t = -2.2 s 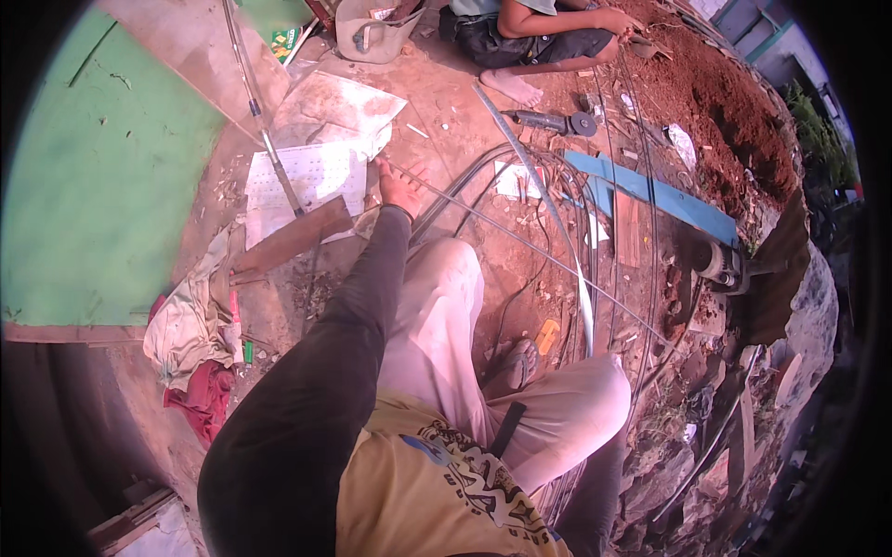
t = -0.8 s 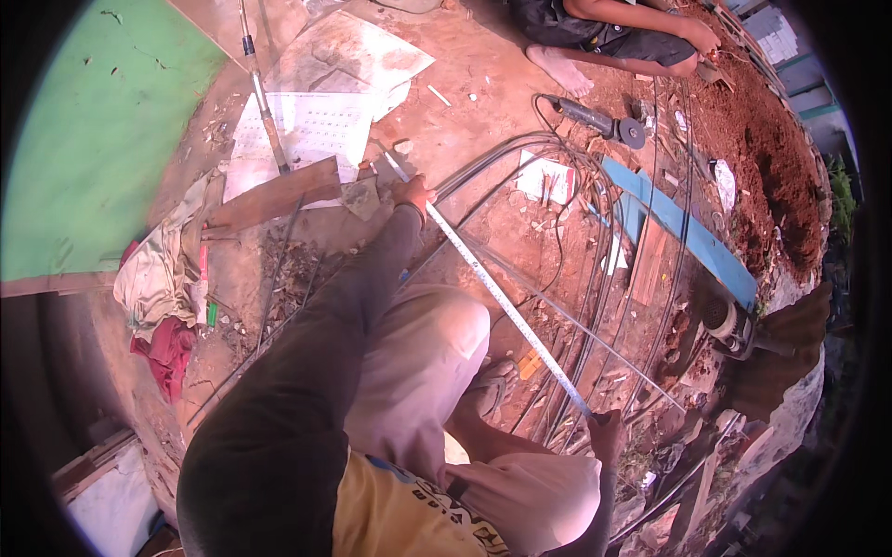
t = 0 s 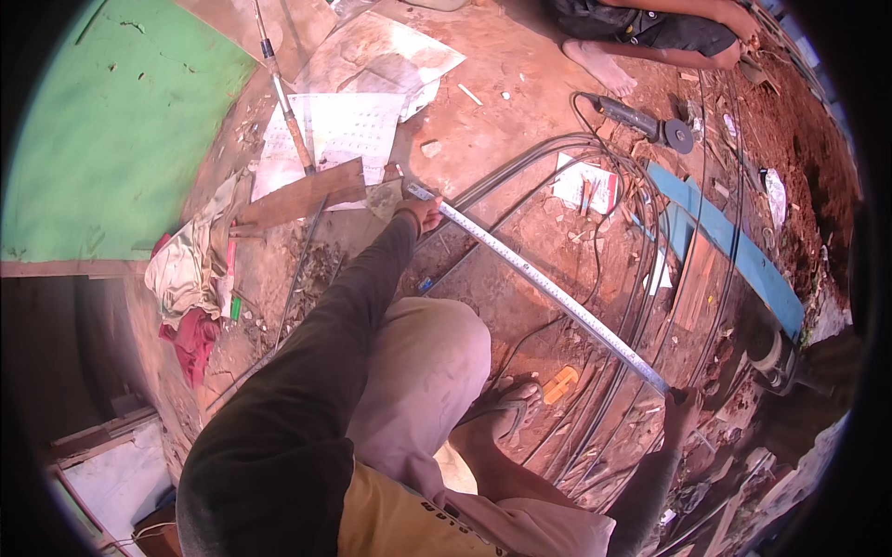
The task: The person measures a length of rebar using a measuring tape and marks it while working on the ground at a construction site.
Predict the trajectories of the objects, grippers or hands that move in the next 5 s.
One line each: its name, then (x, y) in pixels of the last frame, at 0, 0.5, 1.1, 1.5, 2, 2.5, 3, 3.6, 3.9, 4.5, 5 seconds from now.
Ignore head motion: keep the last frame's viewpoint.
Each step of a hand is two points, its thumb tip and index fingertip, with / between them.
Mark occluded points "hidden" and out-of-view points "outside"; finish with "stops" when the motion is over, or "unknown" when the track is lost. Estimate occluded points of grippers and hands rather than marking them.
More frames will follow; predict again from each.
tape measure with pink case: (546, 284) (565, 292) (567, 285) (564, 286) (563, 284) (557, 286) (556, 289) (574, 305) (578, 305) (580, 309) (608, 302)
thin straight steel rebar piece: (571, 312) (600, 330) (604, 331) (602, 330) (601, 328) (600, 331) (596, 331) (601, 339) stops
small white chalk piece: hidden hidden hidden hidden hidden hidden hidden (603, 269) (620, 309) (639, 367) (635, 372)
left hand: (441, 197)/(436, 204) (406, 165)/(412, 166) (420, 146)/(422, 147) (420, 151)/(419, 152) (419, 151)/(418, 153) (423, 165)/(420, 168) (428, 176)/(427, 180) (606, 271)/(596, 265) (633, 370)/(631, 363) stops
right hand: (670, 397)/(685, 392) (666, 390)/(681, 387) (660, 392)/(660, 388) (648, 387)/(660, 383) (648, 382)/(660, 382) (647, 380)/(658, 380) (646, 382)/(658, 381) (645, 385)/(656, 383) (647, 379)/(657, 379) (645, 379)/(655, 379) (684, 383)/(682, 380)

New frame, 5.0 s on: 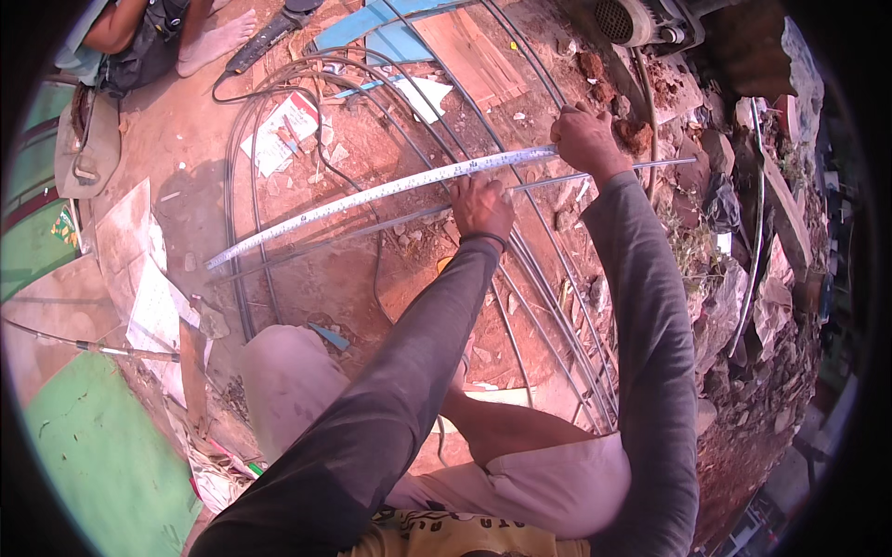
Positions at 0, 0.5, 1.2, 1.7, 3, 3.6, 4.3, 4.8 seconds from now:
tape measure with pink case: (390, 188) (389, 169) (360, 146) stops
thin straight steel rebar piece: (446, 207) (446, 207) (376, 247) (364, 257) (379, 243) (438, 256) outside outside
small white chalk piece: (507, 192) (500, 191) (418, 244) (418, 249) hidden hidden hidden hidden
left hand: (505, 198)/(499, 191) (507, 193)/(498, 188) (421, 248)/(418, 240) (410, 265)/(405, 251) (244, 229)/(183, 198) (271, 247)/(236, 209) (261, 369)/(240, 367) (255, 238)/(241, 225)
right hand: (567, 143)/(563, 142) (582, 158)/(579, 161) (465, 214)/(461, 200) (433, 281)/(438, 264) (510, 309)/(506, 299) (555, 327)/(554, 316) (526, 89)/(523, 99) (430, 28)/(426, 42)

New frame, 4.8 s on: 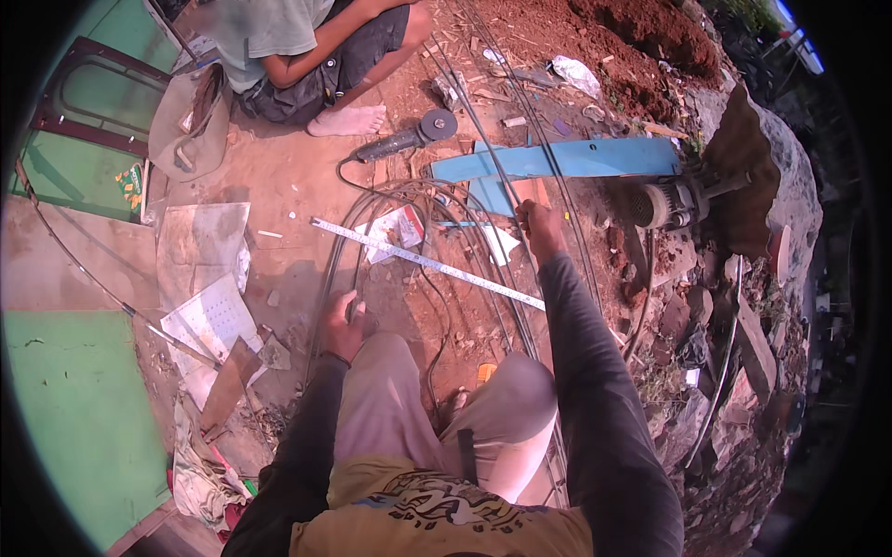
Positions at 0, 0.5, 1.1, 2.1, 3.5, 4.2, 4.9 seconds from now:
thin straight steel rebar piece: (491, 153) (487, 170) (482, 144) (484, 149) (465, 129) (467, 112) (465, 105)
left hand: (360, 309)/(351, 295) (463, 178)/(477, 149) (322, 271)/(300, 260) (286, 263)/(268, 261) unknown
right hand: (526, 207)/(520, 215) (516, 214)/(508, 224) (500, 167)/(494, 177) (486, 126)/(483, 135) (460, 117)/(456, 123) (468, 108)/(463, 112) (466, 102)/(460, 108)

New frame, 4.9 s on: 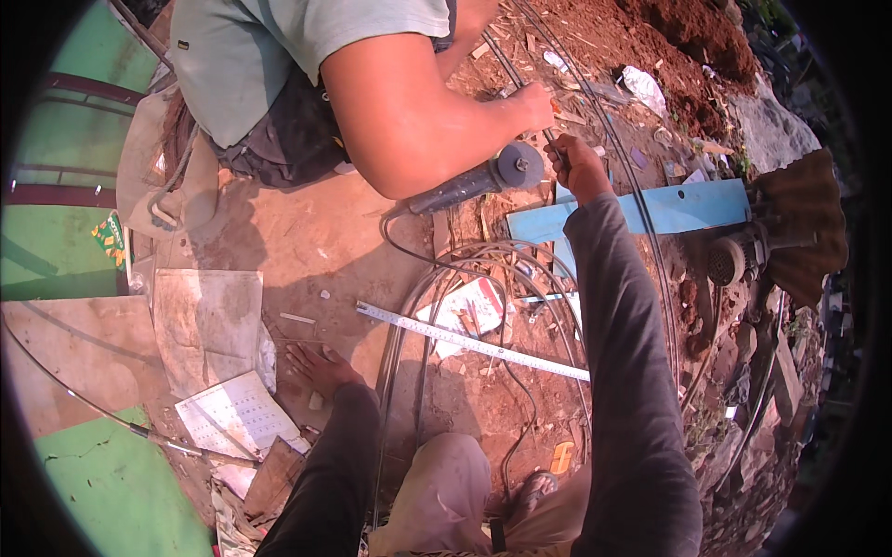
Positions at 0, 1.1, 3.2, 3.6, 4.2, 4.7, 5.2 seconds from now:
thin straight steel rebar piece: (549, 138) (541, 125) (689, 356) (689, 356) (689, 356) (689, 356) hidden
left hand: (325, 346)/(298, 344) (326, 346)/(298, 345) (323, 327)/(302, 319) (402, 419)/(381, 401) (435, 496)/(425, 472) (408, 503)/(397, 483) (386, 500)/(379, 475)
right hand: (558, 138)/(550, 146) (548, 125)/(543, 134) outside outside outside outside outside

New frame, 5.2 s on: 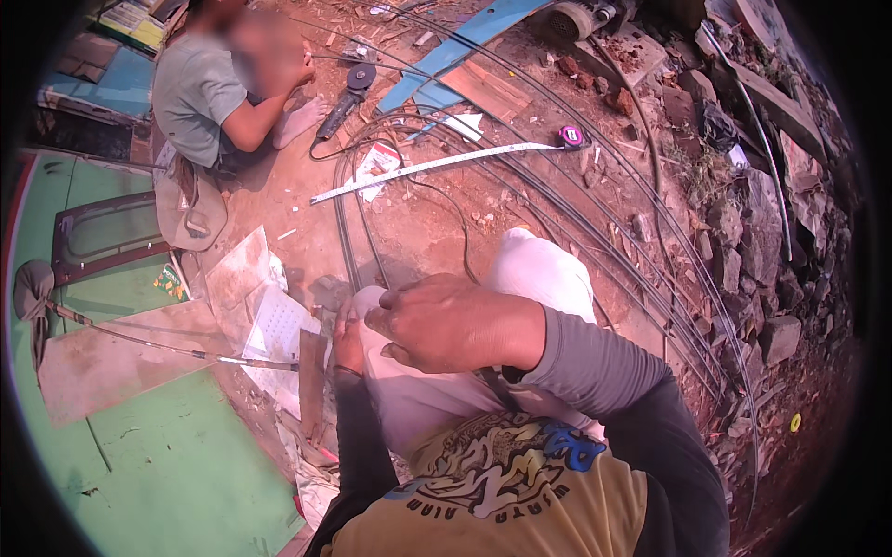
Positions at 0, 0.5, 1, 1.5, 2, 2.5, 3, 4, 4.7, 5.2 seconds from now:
dark straight steel rebar piece: (572, 275) (572, 275) (572, 275) (572, 275) (583, 308) (566, 298) (624, 198) (513, 77) (422, 167) (636, 301)
left hand: (355, 318)/(350, 305) (349, 289)/(355, 285) (361, 291)/(356, 283) (347, 313)/(346, 309) (344, 306)/(342, 303) (346, 307)/(345, 305) (349, 295)/(349, 293) (319, 250)/(331, 213) (249, 248)/(263, 222) (384, 297)/(371, 283)
right hand: (395, 350)/(388, 327) (356, 341)/(358, 331) (616, 272)/(624, 265) (618, 294)/(624, 292) (602, 344)/(609, 336) (608, 359)/(611, 363) (626, 285)/(625, 295) (466, 93)/(456, 98) (613, 95)/(604, 93) (634, 308)/(647, 318)

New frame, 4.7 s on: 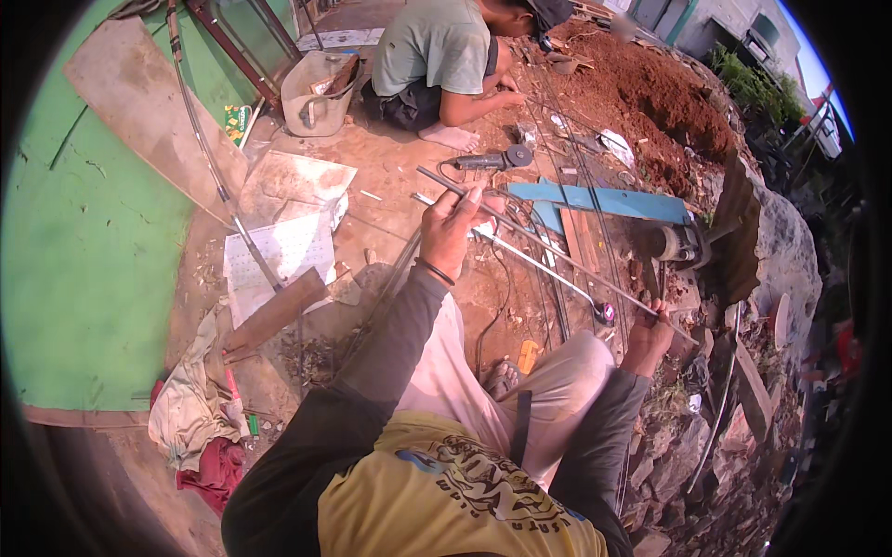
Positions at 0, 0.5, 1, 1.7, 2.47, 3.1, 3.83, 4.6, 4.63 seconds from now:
dark straight steel rebar piece: (564, 258) (562, 451) (574, 457) (574, 457) hidden hidden hidden hidden hidden
left hand: (475, 191)/(484, 187) (435, 306)/(431, 288) (450, 306)/(444, 291) (473, 391)/(464, 370) (340, 455)/(330, 445) (272, 221)/(313, 264) (213, 30)/(215, 46) unknown
right hand: (667, 308)/(664, 304) (560, 454)/(561, 468) (607, 447)/(608, 442) (606, 391)/(602, 387) (647, 422)/(645, 422) (646, 352)/(636, 358) (513, 100)/(507, 114) (466, 76)/(463, 85) (469, 73)/(466, 83)

